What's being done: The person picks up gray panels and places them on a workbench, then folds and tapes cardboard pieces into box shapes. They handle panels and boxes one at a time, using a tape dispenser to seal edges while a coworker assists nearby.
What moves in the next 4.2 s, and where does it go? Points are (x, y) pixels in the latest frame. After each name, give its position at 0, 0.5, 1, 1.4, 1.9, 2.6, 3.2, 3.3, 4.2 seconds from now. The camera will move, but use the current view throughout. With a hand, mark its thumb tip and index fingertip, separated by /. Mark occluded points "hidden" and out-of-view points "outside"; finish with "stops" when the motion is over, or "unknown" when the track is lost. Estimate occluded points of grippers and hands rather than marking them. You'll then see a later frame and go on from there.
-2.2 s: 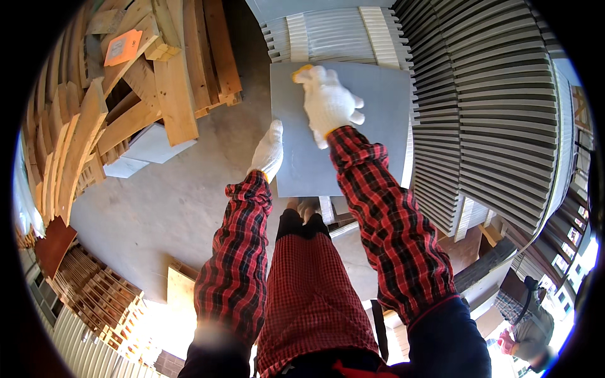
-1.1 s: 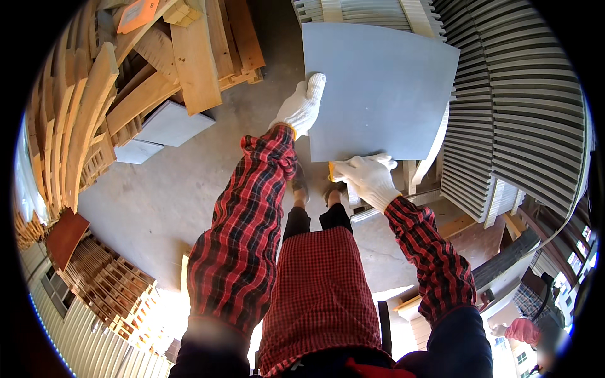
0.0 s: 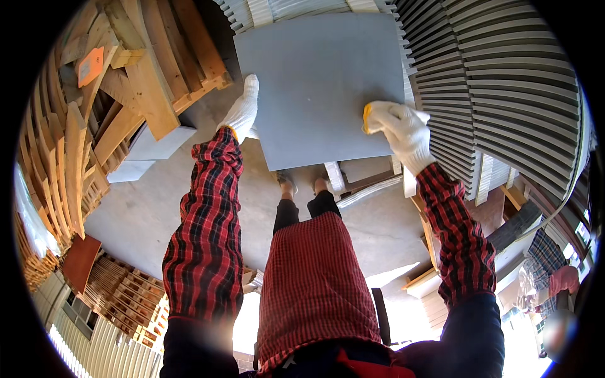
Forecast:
gray square panel: (323, 90) (320, 90) (327, 88) (331, 90) (327, 87) (334, 90) (324, 88) (325, 88) (319, 125)
white glove with yellow cuff: (388, 116) (392, 73) (270, 157) (335, 101) (298, 128) (324, 66) outside stops
left hand: (251, 77)/(254, 95) (251, 73)/(257, 95) (253, 70)/(261, 88) (264, 72)/(258, 89) (261, 72)/(257, 92) (254, 70)/(273, 89) (253, 77)/(258, 93) (255, 75)/(258, 93) (240, 138)/(248, 137)
right hand: (381, 120)/(374, 118) (386, 83)/(386, 70) (255, 168)/(245, 163) (328, 110)/(336, 94) (288, 138)/(287, 130) (345, 1)/outside (311, 99)/(303, 59) (313, 96)/(306, 55) (411, 160)/(397, 153)

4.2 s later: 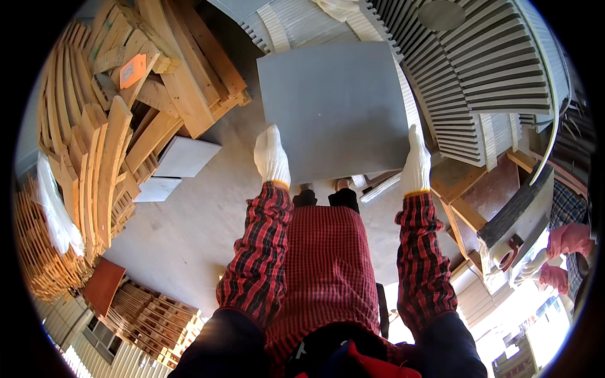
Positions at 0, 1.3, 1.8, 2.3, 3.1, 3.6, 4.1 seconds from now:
gray square panel: (335, 110) (443, 321) (480, 319) (506, 321) (525, 255) (523, 242) (520, 242)
left hand: (270, 127)/(276, 129) (459, 310)/(447, 304) (501, 301)/(489, 300) (539, 277)/(539, 282) (536, 242)/(532, 230) (530, 226)/(526, 216) (521, 238)/(514, 217)
right hand: (416, 127)/(405, 129) (425, 348)/(424, 336) (456, 350)/(458, 334) (506, 347)/(514, 342) (526, 279)/(524, 274) (525, 265)/(522, 261) (526, 276)/(524, 272)

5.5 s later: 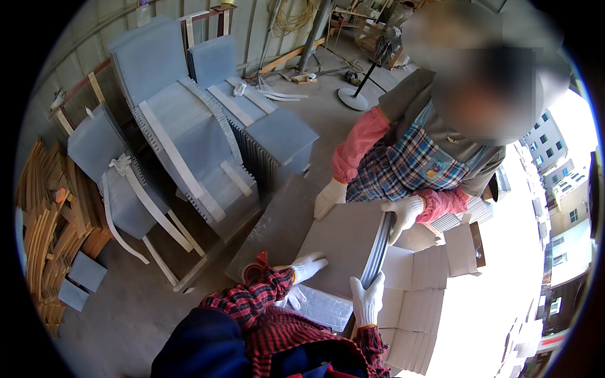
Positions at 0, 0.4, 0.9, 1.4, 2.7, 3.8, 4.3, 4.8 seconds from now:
gray square panel: (342, 246) (332, 258) hidden hidden hidden hidden hidden hidden
stack of gray panels: (357, 248) (356, 260) (342, 251) (337, 235) (326, 245) (324, 238) (324, 238) (337, 231)
spare white work glove: (293, 296) (293, 296) (293, 296) (293, 296) (293, 296) (293, 296) (290, 286) (290, 284)
left hand: (325, 262)/(323, 253) (360, 251)/(371, 248) (364, 267)/(361, 266) (357, 259)/(357, 254) (361, 255)/(358, 253) (256, 289)/(257, 278) (272, 294)/(282, 280) (340, 287)/(340, 281)
right hand: (354, 279)/(374, 273) (338, 279)/(371, 275) (357, 297)/(349, 286) (338, 284)/(331, 268) (355, 282)/(345, 264) (277, 314)/(286, 309) (273, 292)/(292, 282) (290, 289)/(293, 289)

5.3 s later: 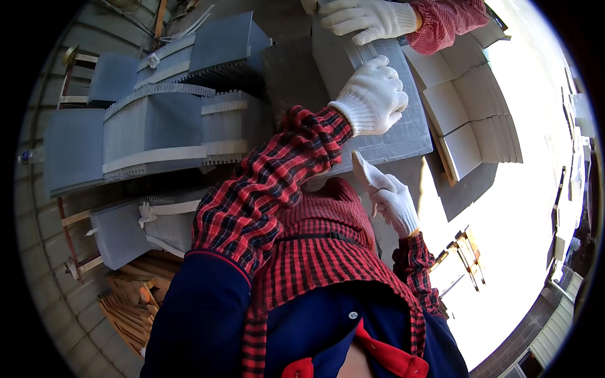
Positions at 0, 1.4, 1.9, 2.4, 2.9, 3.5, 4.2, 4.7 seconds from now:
stack of gray panels: (354, 64) (334, 62) stops
spare white work glove: (372, 180) (305, 89) stops
left hand: (399, 112)/(395, 107) (293, 169)/(295, 166) (365, 211)/(362, 206) (382, 279)/(377, 270) (388, 314)/(384, 307) (365, 327)/(363, 321) (379, 327)/(386, 317) (381, 320)/(388, 312)
right hand: (373, 193)/(370, 184) (362, 193)/(364, 183) (341, 288)/(340, 287) (398, 281)/(400, 276) (351, 305)/(348, 305) (324, 314)/(324, 315) (335, 333)/(323, 329) (345, 332)/(338, 326)

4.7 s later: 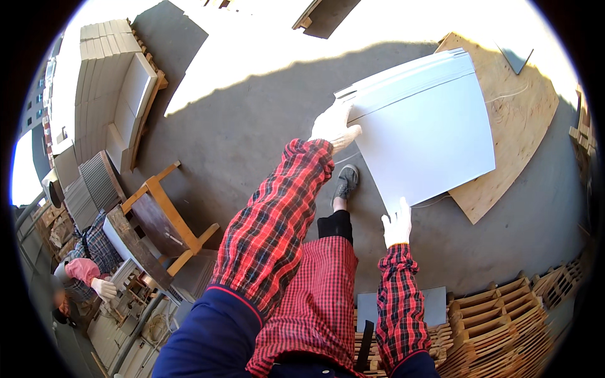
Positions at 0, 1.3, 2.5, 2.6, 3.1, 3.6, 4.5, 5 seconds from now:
white folding cardboard box: (423, 128) (118, 319) (80, 283) (81, 281) (86, 286) stops
left hand: (359, 129)/(349, 103) (148, 336)/(145, 329) (95, 297)/(94, 295) (95, 293)/(95, 288) (95, 290)/(94, 286) (96, 284)/(91, 290) (98, 300)/(102, 296) (101, 297)/(105, 295)
right hand: (404, 200)/(402, 199) (77, 304)/(74, 286) (61, 249)/(63, 241) (60, 251)/(60, 244) (73, 263)/(74, 260) (80, 261)/(74, 268) (72, 270)/(73, 265) (78, 269)/(78, 255)

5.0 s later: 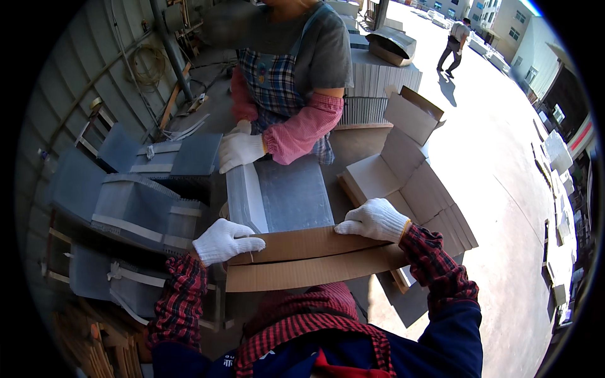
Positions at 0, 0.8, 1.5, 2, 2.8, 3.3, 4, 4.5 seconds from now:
white folding cardboard box: (312, 258) (310, 230) (314, 237) (357, 230) (304, 237) (311, 233) (342, 236) (378, 241)
left hand: (260, 246)/(254, 241) (294, 267)/(287, 218) (297, 245)/(287, 236) (290, 267)/(274, 246) (278, 269)/(268, 256) (270, 263)/(276, 251) (342, 247)/(344, 246) (390, 223)/(396, 225)
right hand: (339, 229)/(353, 226) (346, 211)/(348, 187) (356, 230)/(361, 216) (412, 199)/(416, 177) (329, 222)/(324, 202) (341, 214)/(341, 200) (341, 218)/(335, 207) (408, 199)/(430, 178)

